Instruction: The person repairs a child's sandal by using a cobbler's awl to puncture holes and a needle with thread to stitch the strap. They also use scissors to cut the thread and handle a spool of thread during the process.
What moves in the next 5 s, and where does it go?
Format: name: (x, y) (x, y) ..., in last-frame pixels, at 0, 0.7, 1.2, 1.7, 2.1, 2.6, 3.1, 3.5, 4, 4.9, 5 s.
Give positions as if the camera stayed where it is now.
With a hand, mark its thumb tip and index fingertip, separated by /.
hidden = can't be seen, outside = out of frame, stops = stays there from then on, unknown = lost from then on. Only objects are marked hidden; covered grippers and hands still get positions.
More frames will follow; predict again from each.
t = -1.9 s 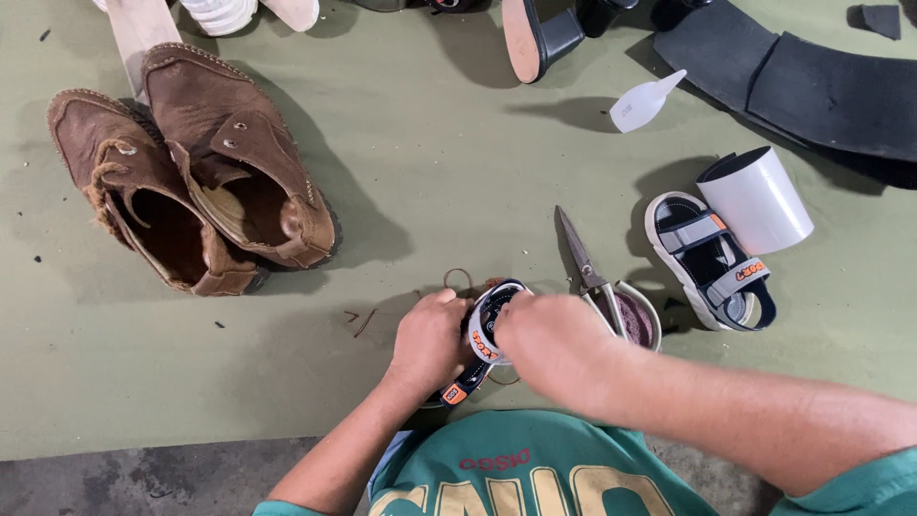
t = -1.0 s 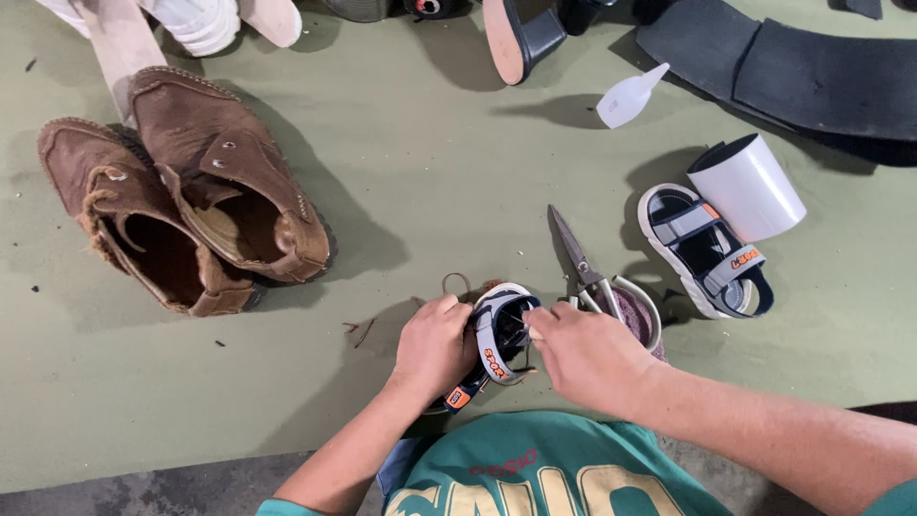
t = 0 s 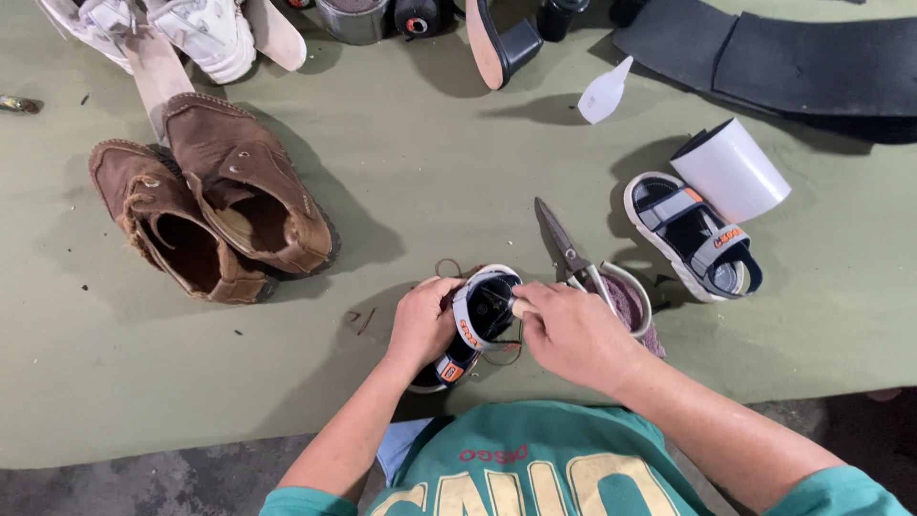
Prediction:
navy and grey child's sandal: (470, 328) (470, 360) (488, 385) (483, 363) (484, 362) (484, 355) (490, 351) (491, 349) (496, 350) stops
wooden-handled awl: (520, 307) (534, 328) (577, 376) (562, 366) (553, 368) (556, 352) (557, 352) (556, 351) (558, 349) (554, 335) (554, 332)
left hand: (455, 302)/(470, 290) (445, 324)/(461, 312) (469, 372)/(492, 354) (459, 332)/(455, 363) (488, 374)/(488, 357) (460, 338)/(471, 324) (468, 309)/(473, 315) (473, 307)/(465, 314) (484, 352)/(478, 307) (472, 333)/(474, 320) (471, 333)/(474, 319)
right hand: (528, 315)/(516, 293) (538, 331)/(542, 327) (568, 394)/(564, 362) (554, 382)/(546, 346) (549, 383)/(539, 344) (550, 364)/(539, 325) (551, 364)/(541, 324) (550, 363)/(540, 323) (551, 361)/(542, 320) (548, 343)/(536, 314) (549, 340)/(536, 312)

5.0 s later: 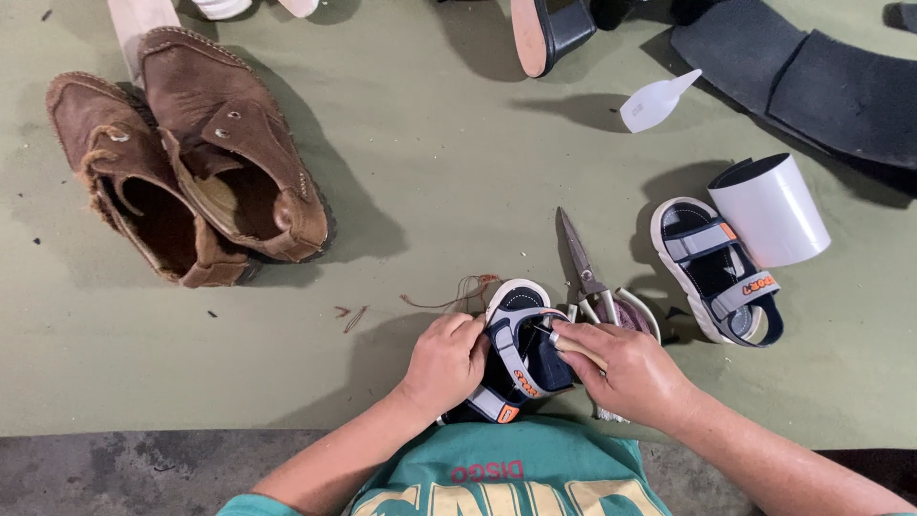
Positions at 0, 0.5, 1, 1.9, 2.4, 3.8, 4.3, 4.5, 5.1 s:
navy and grey child's sandal: (513, 353) (520, 344) (516, 344) (514, 345) (516, 345) (512, 343) (520, 347) (516, 355) (523, 383)
wooden-handled awl: (573, 348) (577, 346) (552, 334) (549, 338) (548, 338) (538, 329) (556, 330) (555, 331) (576, 378)
left hand: (482, 334)/(486, 319) (486, 334)/(489, 316) (482, 339)/(485, 326) (478, 340)/(486, 326) (480, 339)/(488, 326) (481, 335)/(486, 325) (490, 342)/(490, 328) (492, 343)/(490, 329) (503, 372)/(500, 354)
right hand: (567, 356)/(557, 325) (568, 353)/(556, 322) (576, 355)/(544, 330) (571, 360)/(532, 331) (574, 358)/(529, 334) (534, 339)/(521, 318) (542, 337)/(528, 319) (545, 336)/(530, 317) (565, 384)/(560, 365)

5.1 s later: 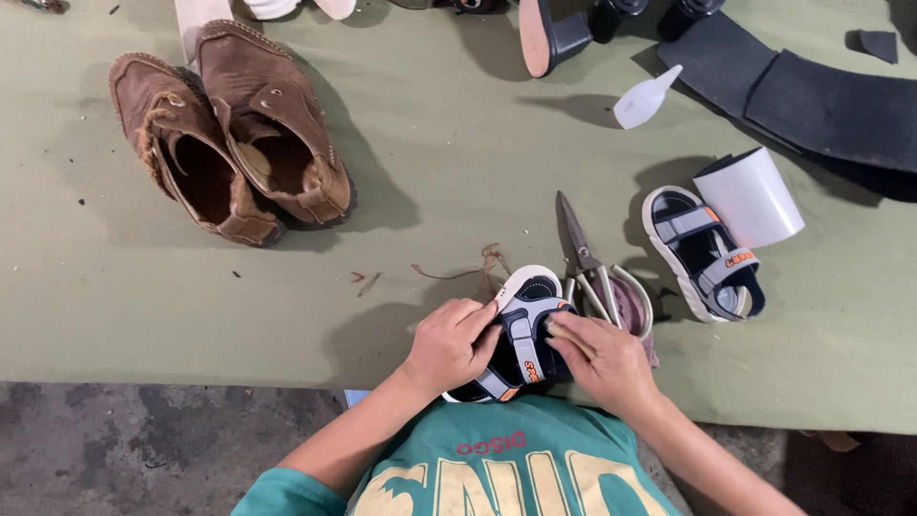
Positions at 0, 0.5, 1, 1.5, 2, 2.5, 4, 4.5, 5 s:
navy and grey child's sandal: (516, 335) (507, 359) (506, 353) (505, 347) (501, 354) (501, 357) (485, 352) stops
wooden-handled awl: (566, 334) (572, 356) (575, 353) (577, 348) (569, 353) (568, 355) (548, 339) (547, 339) (556, 340)
long brown thread: (451, 275) (451, 275) (445, 267) (423, 270) (433, 270) (436, 271) (429, 264) stops
left hand: (498, 325)/(495, 309) (477, 318)/(481, 310) (423, 260)/(420, 240) (388, 253)/(387, 230) (409, 273)/(404, 264) (404, 268)/(402, 274) (396, 269)/(395, 276) (401, 269)/(406, 272) (387, 272)/(381, 271)
right hand: (555, 341)/(551, 322) (553, 364)/(569, 340) (554, 359)/(568, 335) (561, 352)/(567, 330) (557, 358)/(561, 329) (551, 358)/(559, 333) (547, 337)/(536, 344) stops

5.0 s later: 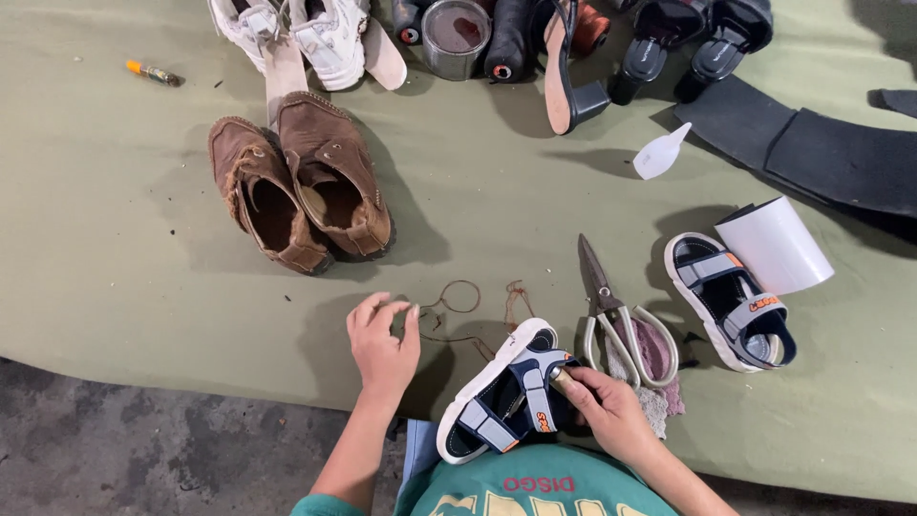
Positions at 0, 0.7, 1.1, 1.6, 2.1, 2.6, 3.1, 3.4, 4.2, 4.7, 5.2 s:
navy and grey child's sandal: (506, 393) (503, 384) (507, 388) (498, 385) (503, 382) (499, 370) (499, 373) (497, 373) (484, 372) stops
wooden-handled awl: (570, 384) (567, 377) (571, 383) (566, 387) (567, 382) (565, 371) (564, 373) (561, 370) (545, 367) stops
left hand: (412, 309)/(407, 309) (426, 312)/(426, 317) (432, 313)/(425, 305) (426, 324)/(427, 328) (432, 298)/(429, 292) (418, 289)/(424, 292) (417, 311)/(428, 309) (435, 302)/(435, 309) (472, 306)/(474, 273) (486, 314)/(489, 275) (486, 321)/(497, 300)
right hand: (566, 381)/(553, 386) (564, 381)/(554, 379) (567, 383)/(559, 381) (554, 391)/(556, 369) (557, 389)/(561, 362) (555, 379)/(558, 359) (553, 379)/(557, 357) (549, 379)/(551, 368) stops

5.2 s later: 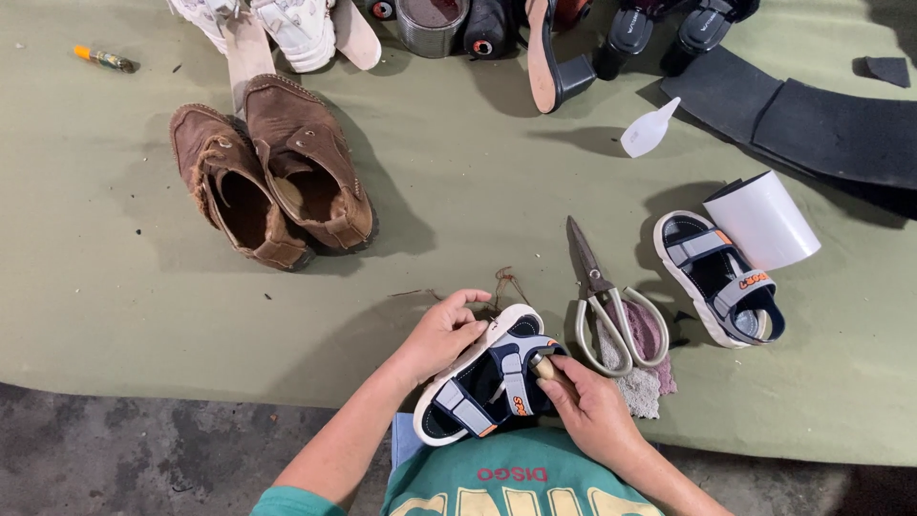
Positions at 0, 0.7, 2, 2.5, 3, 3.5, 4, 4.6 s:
navy and grey child's sandal: (486, 378) (502, 384) (489, 420) (496, 417) (507, 430) (500, 428) (498, 419) (518, 421)
wooden-handled awl: (549, 371) (572, 391) (552, 413) (571, 420) (571, 422) (559, 428) (571, 414) (593, 421)
long brown thread: (460, 302) (469, 320) (481, 371) (488, 385) (494, 390) (485, 385) (484, 378) (500, 385)
left hand: (482, 325)/(492, 302) (460, 330)/(463, 293) (509, 416)/(540, 341) (503, 414)/(523, 330) (518, 426)/(543, 391) (513, 421)/(532, 389) (517, 415)/(527, 345) (498, 390)/(506, 368)
right hand: (543, 382)/(543, 372) (556, 395)/(569, 395) (547, 423)/(568, 427) (559, 428)/(598, 432) (562, 432)/(558, 424) (561, 424)/(566, 458) (560, 423)/(578, 418) (587, 429)/(611, 439)

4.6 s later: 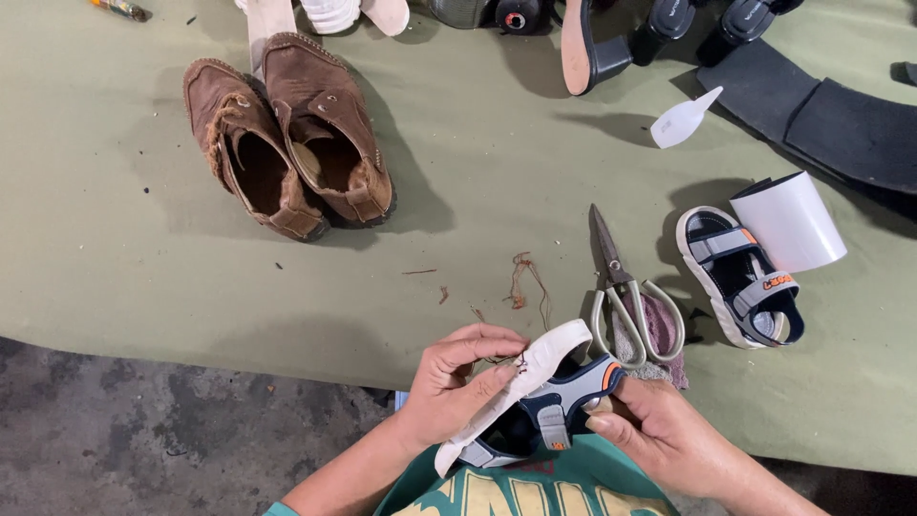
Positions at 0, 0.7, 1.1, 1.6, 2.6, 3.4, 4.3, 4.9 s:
navy and grey child's sandal: (530, 401) (527, 394) (523, 415) (521, 409) (471, 400) (491, 385) (533, 346) (531, 348)
wooden-handled awl: (602, 407) (592, 395) (588, 415) (585, 404) (643, 442) (646, 338) (635, 298) (635, 298)
long brown thread: (513, 365) (506, 352) (503, 374) (500, 371) hidden (435, 325) (483, 313) (490, 311)
left hand: (512, 370)/(521, 348) (536, 395)/(554, 354) (525, 420)/(548, 363) (525, 417)/(544, 360) (472, 386)/(498, 338) (464, 391)/(498, 341) (501, 328)/(505, 323) (454, 287)/(463, 307)
right hand: (597, 414)/(618, 425) (581, 398)/(601, 389) (581, 425)/(603, 421) (575, 418)/(605, 402) (635, 444)/(638, 466) (632, 352)/(644, 338) (564, 372)/(558, 365) (549, 377)/(578, 372)

